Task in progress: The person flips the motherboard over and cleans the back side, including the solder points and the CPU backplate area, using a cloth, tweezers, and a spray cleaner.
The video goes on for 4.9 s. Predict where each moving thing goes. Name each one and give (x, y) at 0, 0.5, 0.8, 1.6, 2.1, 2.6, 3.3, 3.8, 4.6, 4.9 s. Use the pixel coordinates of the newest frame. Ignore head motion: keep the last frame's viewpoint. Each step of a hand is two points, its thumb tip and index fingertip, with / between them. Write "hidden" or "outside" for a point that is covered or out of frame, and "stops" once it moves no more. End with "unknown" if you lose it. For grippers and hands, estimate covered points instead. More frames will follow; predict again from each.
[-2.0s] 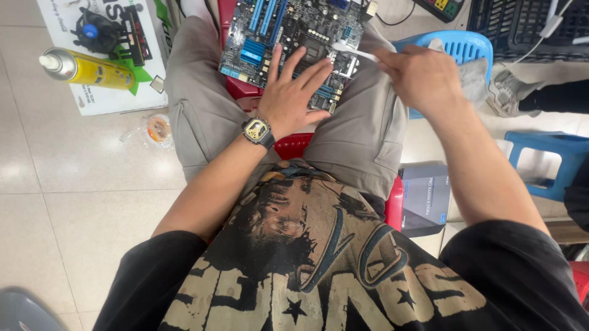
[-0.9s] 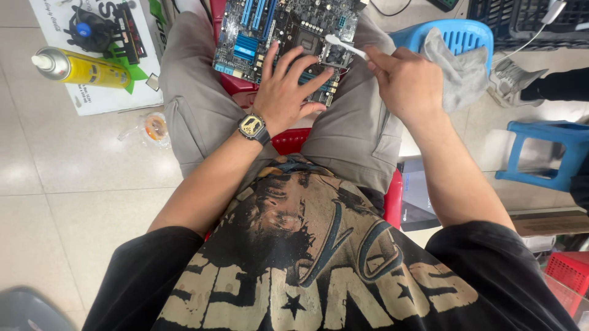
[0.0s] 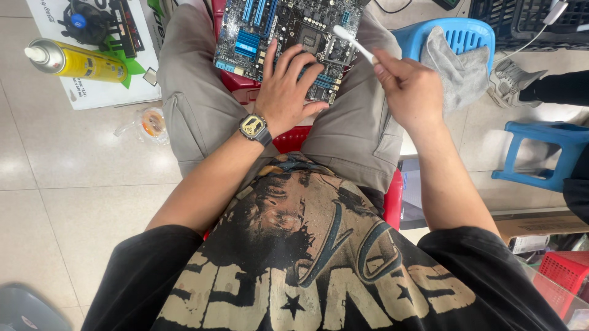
white toothbrush: (364, 52) (363, 53) (365, 48) (360, 41) (365, 43) (367, 42) (370, 45) (365, 42) (384, 42) (392, 45)
left hand: (329, 107)/(321, 68) (327, 106)/(314, 67) (329, 106)/(316, 59) (326, 103)/(332, 62) (347, 103)/(338, 65) (345, 79)/(337, 68) (330, 91)/(315, 59) (328, 101)/(313, 51) (346, 110)/(353, 102) (295, 89)/(288, 23)
right hand: (379, 67)/(375, 51) (378, 64)/(373, 50) (379, 59)/(379, 45) (351, 57)/(354, 67) (355, 53)/(361, 62) (354, 52)/(362, 62) (378, 61)/(369, 83) (378, 44)/(389, 49) (391, 57)/(384, 55) (396, 64)/(392, 50)

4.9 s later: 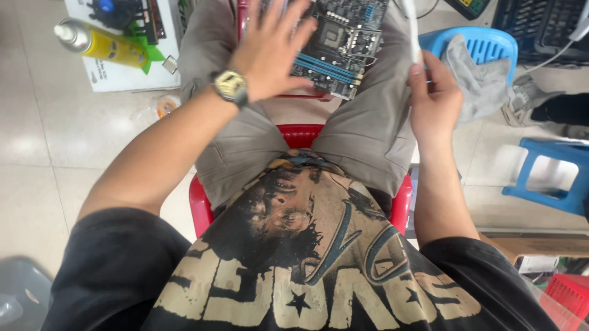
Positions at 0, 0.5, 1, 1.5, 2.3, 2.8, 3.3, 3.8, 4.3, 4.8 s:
white toothbrush: (415, 48) (362, 67) (381, 50) (356, 56) (364, 52) (345, 51) (356, 58) (357, 49) (442, 72) (470, 94)
left hand: (313, 86)/(312, 19) (312, 92)/(297, 23) (319, 91)/(294, 30) (325, 93)/(296, 27) (328, 95)/(318, 36) (333, 95)/(319, 34) (336, 98)/(319, 34) (332, 96)/(320, 39) (328, 95)/(319, 41) (261, 134)/(235, 101)
right hand: (418, 67)/(415, 53) (369, 101)/(369, 79) (386, 88)/(384, 65) (359, 85)/(363, 62) (367, 77)/(366, 57) (341, 83)/(342, 59) (354, 93)/(356, 71) (349, 84)/(353, 60) (421, 104)/(435, 83) (455, 105)/(460, 106)

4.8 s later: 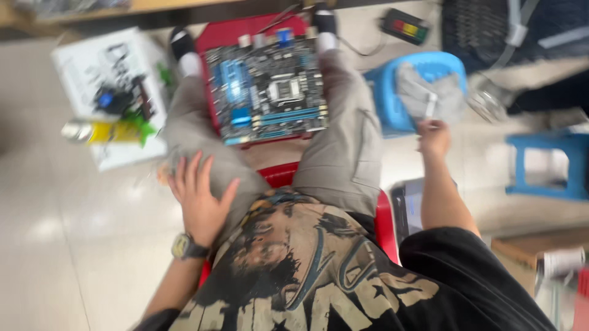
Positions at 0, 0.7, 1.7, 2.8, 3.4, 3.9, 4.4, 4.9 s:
white toothbrush: (430, 110) (405, 98) hidden (440, 57) (440, 57) (440, 57) (436, 57) (432, 63)
yellow spray can: (104, 131) (106, 130) (116, 136) (137, 142) (173, 160) (204, 172) (209, 167) (216, 159)
gray cloth: (431, 94) (431, 94) (435, 93) (438, 89) (437, 111) (449, 121) (438, 108) (430, 106)
left hand: (238, 182)/(211, 158) (113, 123)/(62, 130) (107, 141)/(80, 141) (145, 146)/(111, 141) (183, 163)/(140, 134) (209, 175)/(175, 141) (213, 168)/(181, 138) (222, 162)/(194, 131)
right hand: (421, 121)/(427, 122) (406, 120)/(411, 108) (400, 99)/(401, 97) (385, 75)/(400, 66) (408, 100)/(409, 99) (499, 88)/(496, 86) (449, 61)/(448, 58) (434, 66)/(435, 66)

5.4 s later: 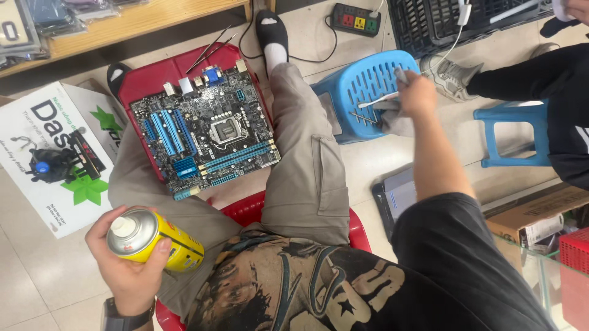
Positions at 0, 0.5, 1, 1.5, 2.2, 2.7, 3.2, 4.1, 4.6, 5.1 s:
white toothbrush: (385, 98) (380, 110) stops
yellow spray can: (156, 240) (178, 234) (195, 245) (202, 239) (202, 239) (203, 240) (206, 237) (205, 237) (205, 237) (48, 253)
gray cloth: (396, 112) (411, 106) (225, 244) (226, 241) (218, 224) (232, 225) (232, 239) (232, 237) (233, 238) (264, 193)
left hand: (167, 239)/(122, 214) (181, 237)/(147, 202) (211, 244)/(166, 217) (217, 244)/(183, 208) (219, 242)/(183, 212) (219, 244)/(184, 211) (224, 238)/(188, 211) (223, 237)/(188, 211) (221, 237)/(188, 212) (33, 258)/outside
right hand: (399, 80)/(402, 81) (432, 77)/(433, 63) (194, 213)/(190, 201) (209, 218)/(203, 211) (206, 221)/(209, 216) (219, 204)/(215, 201) (215, 214)/(208, 208) (213, 213)/(209, 208) (212, 213)/(206, 209) (266, 151)/(261, 140)

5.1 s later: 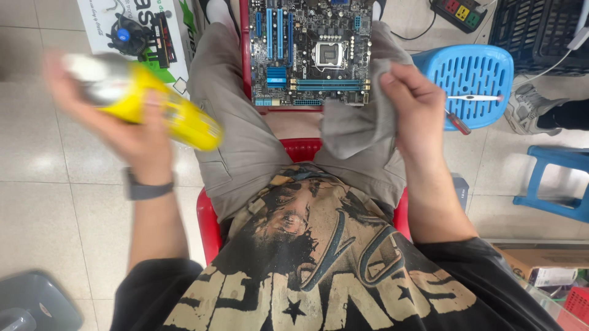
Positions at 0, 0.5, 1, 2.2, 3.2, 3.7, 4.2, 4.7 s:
yellow spray can: (145, 99) (122, 88) (127, 83) stops
gray cloth: (359, 121) (363, 118) (346, 126) (343, 127) (344, 129) (349, 124) (358, 124) (348, 136)
left hand: (148, 90)/(55, 70) (118, 83)/(69, 79) (129, 80)/(81, 71) (331, 90)/(314, 52) (332, 93)/(314, 57) (331, 93)/(314, 57) (328, 96)/(317, 59) (324, 93)/(320, 76)
right hand: (384, 79)/(382, 66) (387, 68)/(386, 56) (358, 82)/(347, 67) (355, 77)/(346, 59) (353, 84)/(347, 59) (359, 77)/(346, 55) (369, 68)/(367, 57) (343, 90)/(336, 77)

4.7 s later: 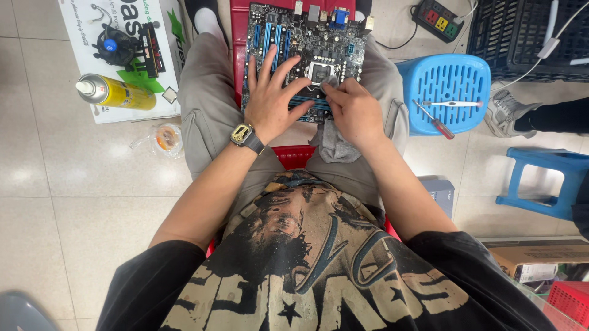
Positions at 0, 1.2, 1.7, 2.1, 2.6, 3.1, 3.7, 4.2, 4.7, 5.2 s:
gray cloth: (337, 142) (338, 137) (336, 136) (336, 136) (359, 105) (345, 115) stops
right hand: (331, 97)/(324, 84) (319, 84)/(307, 76) (329, 79)/(304, 71) (328, 79)/(310, 65) (384, 25)/(380, 7) (376, 57)/(374, 35) (372, 48)/(369, 26) (373, 46)/(367, 22) (374, 55)/(369, 25) (374, 50)/(371, 19)

